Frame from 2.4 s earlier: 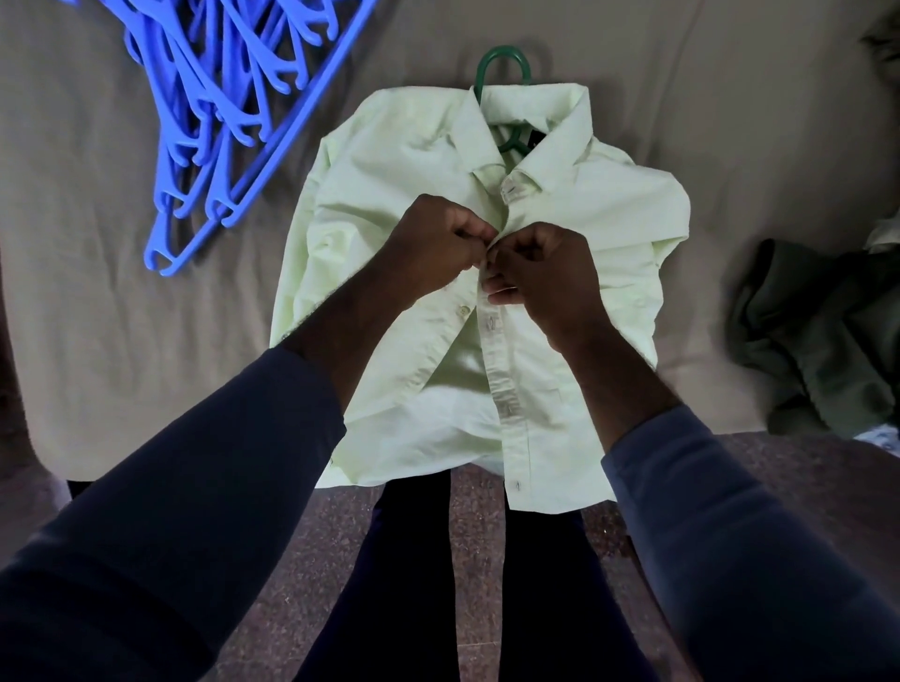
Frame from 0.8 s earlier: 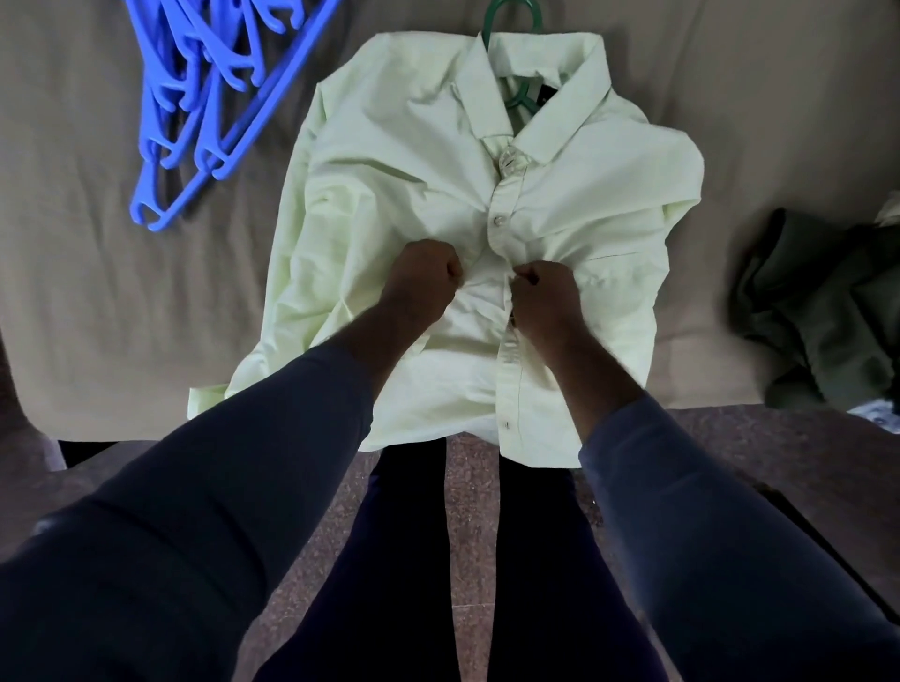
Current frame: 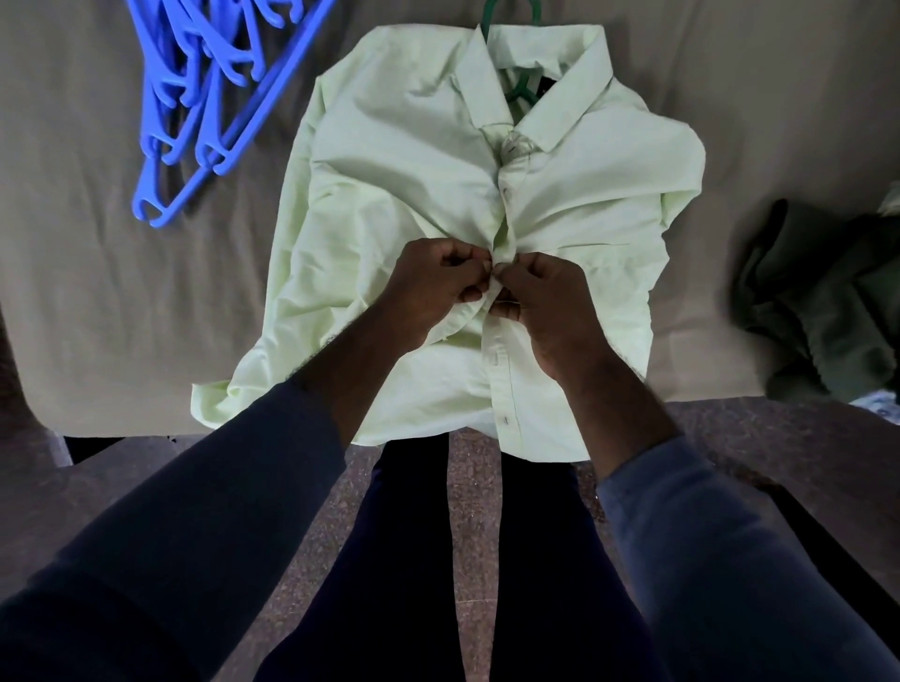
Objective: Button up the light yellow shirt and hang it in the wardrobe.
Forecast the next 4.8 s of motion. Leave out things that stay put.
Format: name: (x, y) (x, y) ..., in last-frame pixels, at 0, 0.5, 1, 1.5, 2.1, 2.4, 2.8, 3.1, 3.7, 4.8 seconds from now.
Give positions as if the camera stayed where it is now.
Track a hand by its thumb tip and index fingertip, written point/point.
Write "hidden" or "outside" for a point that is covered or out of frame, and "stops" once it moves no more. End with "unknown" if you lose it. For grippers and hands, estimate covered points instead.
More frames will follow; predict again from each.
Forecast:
left hand: (482, 274)/(487, 271) (480, 271)/(484, 267) (484, 269)/(486, 265) (474, 268)/(476, 264) (477, 255)/(480, 264) (506, 191)/(486, 205) (452, 148)/(456, 141) (372, 331)/(364, 324) (386, 418)/(390, 406) (476, 282)/(477, 280)
right hand: (498, 271)/(489, 288) (501, 271)/(490, 281) (493, 269)/(487, 288) (493, 271)/(481, 281) (492, 265)/(493, 279) (520, 202)/(517, 211) (468, 250)/(469, 265) (378, 321)/(394, 316) (442, 273)/(466, 295) (532, 261)/(536, 248)

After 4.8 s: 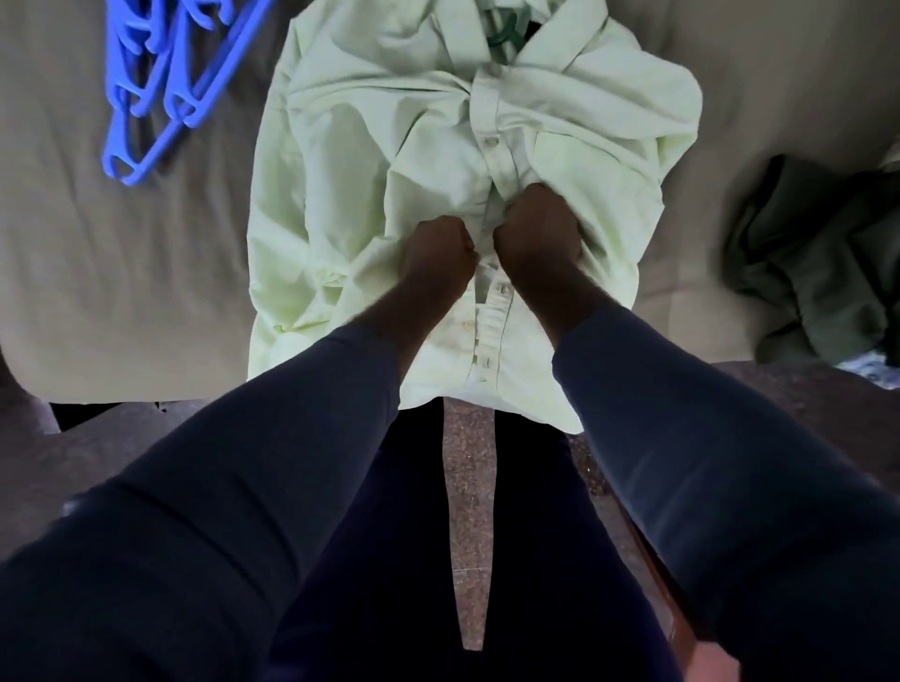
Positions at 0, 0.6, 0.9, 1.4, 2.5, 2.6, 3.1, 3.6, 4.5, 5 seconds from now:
left hand: (462, 244)/(464, 242) (465, 272)/(476, 263) (468, 264)/(470, 261) (469, 264)/(475, 257) (466, 260)/(471, 255) (469, 262)/(474, 257) (464, 260)/(467, 253) (467, 265)/(469, 261) (464, 252)/(472, 247) (463, 249)/(460, 253)
right hand: (519, 221)/(524, 208) (462, 260)/(472, 263) (496, 267)/(486, 275) (487, 262)/(481, 278) (484, 266)/(484, 279) (487, 267)/(487, 285) (490, 270)/(485, 287) (479, 268)/(503, 289) (489, 274)/(469, 276) (480, 262)/(485, 271)

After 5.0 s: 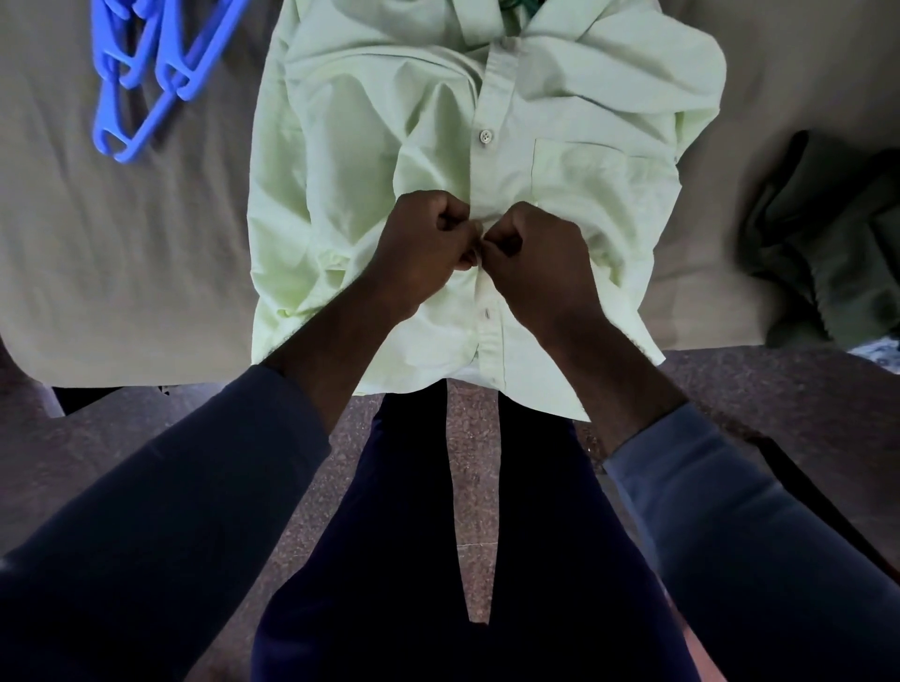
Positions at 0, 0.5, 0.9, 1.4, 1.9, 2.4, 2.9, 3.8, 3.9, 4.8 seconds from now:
light yellow shirt: (475, 176) (481, 178) (479, 182) (478, 180) (481, 191) (473, 203) (462, 202) (464, 201) (464, 203) (470, 210)
left hand: (471, 231)/(468, 235) (487, 210)/(494, 186) (455, 295)/(465, 288) (485, 289)/(473, 282) (476, 314)/(476, 316) (493, 296)/(491, 290) (475, 285)/(476, 281) (488, 292)/(462, 312) (482, 291)/(461, 309) (465, 323)/(475, 297)
right hand: (490, 244)/(494, 254) (519, 222)/(523, 226) (491, 310)/(507, 293) (491, 298)/(509, 283) (523, 311)/(533, 320) (505, 299)/(509, 318) (487, 287)/(487, 307) (485, 301)/(496, 313) (487, 304)/(496, 318) (502, 318)/(513, 343)

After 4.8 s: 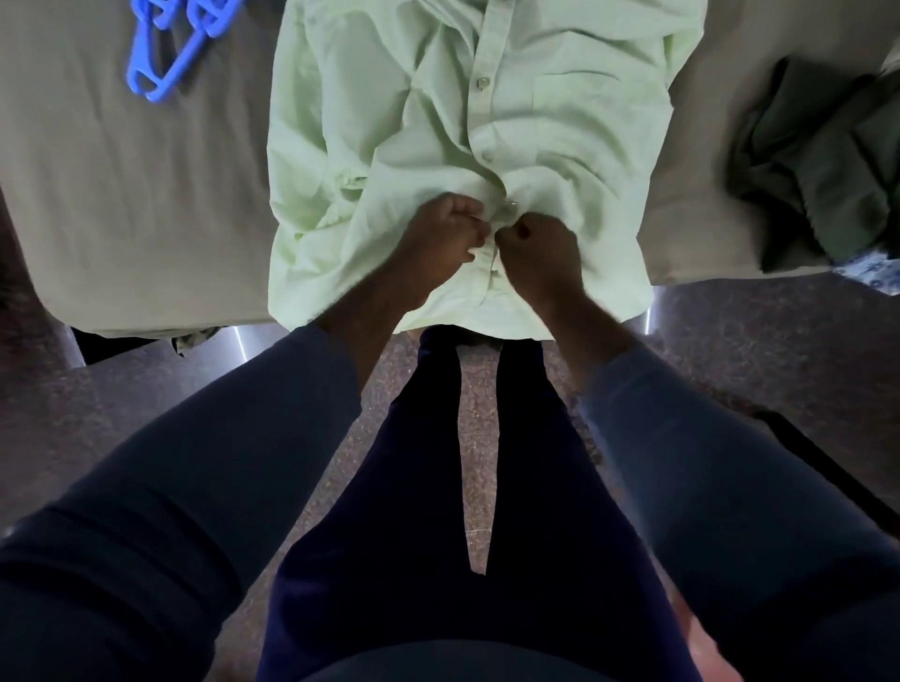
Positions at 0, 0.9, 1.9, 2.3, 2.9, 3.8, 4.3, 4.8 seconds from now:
left hand: (472, 239)/(481, 215) (489, 318)/(444, 311) (492, 92)/(478, 71) (467, 53)/(464, 39) outside unknown
right hand: (507, 236)/(518, 256) (528, 205)/(528, 230) (519, 28)/(524, 29) outside outside unknown

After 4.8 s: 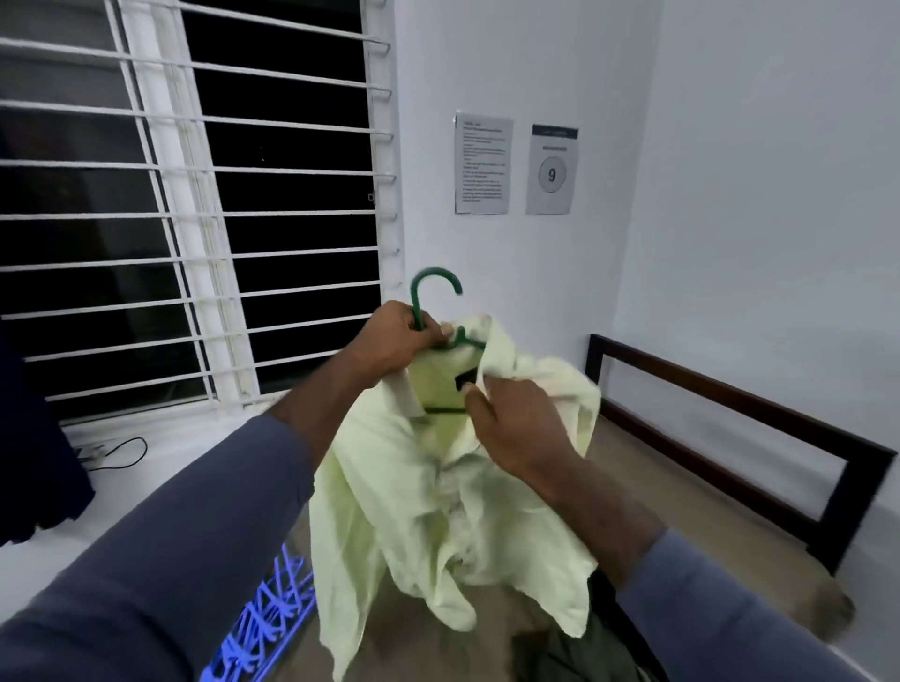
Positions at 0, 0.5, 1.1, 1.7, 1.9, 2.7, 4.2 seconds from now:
light yellow shirt: (453, 485) (494, 557) (407, 523) (449, 496) (441, 503) (461, 512) hidden
green plastic hanger: (447, 345) (489, 355) (450, 301) (488, 268) (465, 269) (514, 278) hidden
left hand: (454, 327)/(442, 346) (488, 294)/(477, 345) (375, 316)/(363, 299) (341, 319)/(348, 297) (433, 268)/(425, 252) (495, 250)/(489, 253) unknown
right hand: (470, 386)/(494, 417) (542, 319)/(553, 336) (501, 310)/(519, 309) (546, 279)/(560, 288) (523, 275)/(535, 286) (520, 334)/(524, 366) unknown

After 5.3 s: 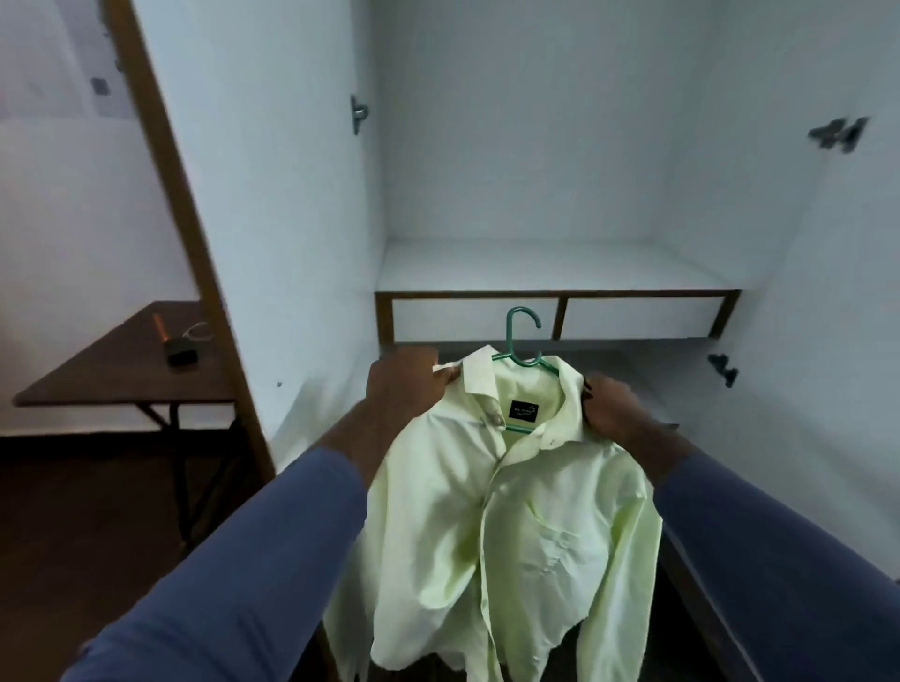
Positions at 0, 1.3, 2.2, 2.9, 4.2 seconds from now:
light yellow shirt: (495, 520) (476, 136) (396, 45) outside outside
green plastic hanger: (525, 363) (495, 1) outside outside outside
left hand: (456, 363)/(430, 371) outside/(429, 14) outside outside outside
right hand: (585, 395)/(581, 401) (527, 33)/(526, 40) outside outside outside

